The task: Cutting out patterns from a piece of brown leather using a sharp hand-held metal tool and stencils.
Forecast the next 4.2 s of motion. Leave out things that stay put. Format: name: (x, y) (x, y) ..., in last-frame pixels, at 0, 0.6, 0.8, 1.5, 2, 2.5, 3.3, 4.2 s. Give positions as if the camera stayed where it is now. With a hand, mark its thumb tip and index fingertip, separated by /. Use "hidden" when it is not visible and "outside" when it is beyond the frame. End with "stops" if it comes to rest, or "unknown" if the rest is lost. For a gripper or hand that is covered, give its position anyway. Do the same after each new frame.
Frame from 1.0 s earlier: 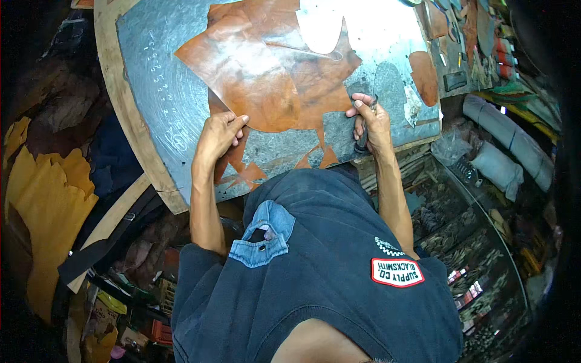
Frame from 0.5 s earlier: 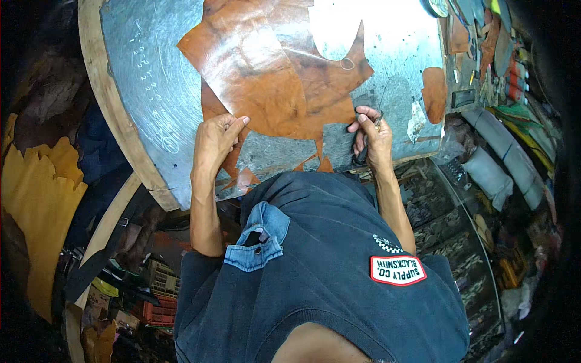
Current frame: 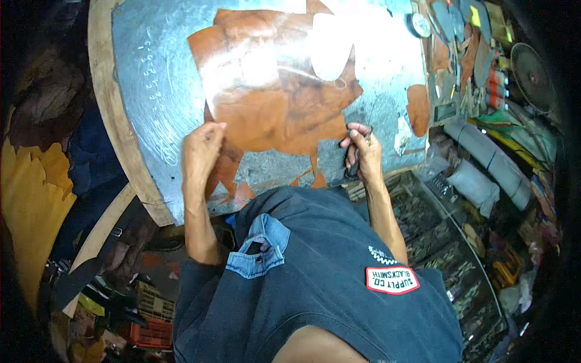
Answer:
brown leather cutout with a rounded end: (243, 89) (195, 93) (197, 89) (210, 73) (238, 94) (234, 103) (231, 104) (222, 93)
metal cutting knife with a dark handle: (357, 157) (359, 151) (360, 151) (360, 143) (356, 142) (348, 141) (338, 138) (344, 150)
left hand: (222, 124)/(219, 137) (177, 124)/(181, 133) (183, 120)/(186, 129) (205, 107)/(210, 115) (221, 127)/(219, 132) (229, 147)/(216, 140) (255, 154)/(226, 149) (277, 116)/(242, 93)
right hand: (354, 130)/(350, 126) (358, 124)/(354, 118) (361, 124)/(357, 117) (359, 117)/(358, 111) (353, 117)/(351, 112) (341, 121)/(335, 114) (330, 127)/(324, 116) (335, 133)/(330, 126)

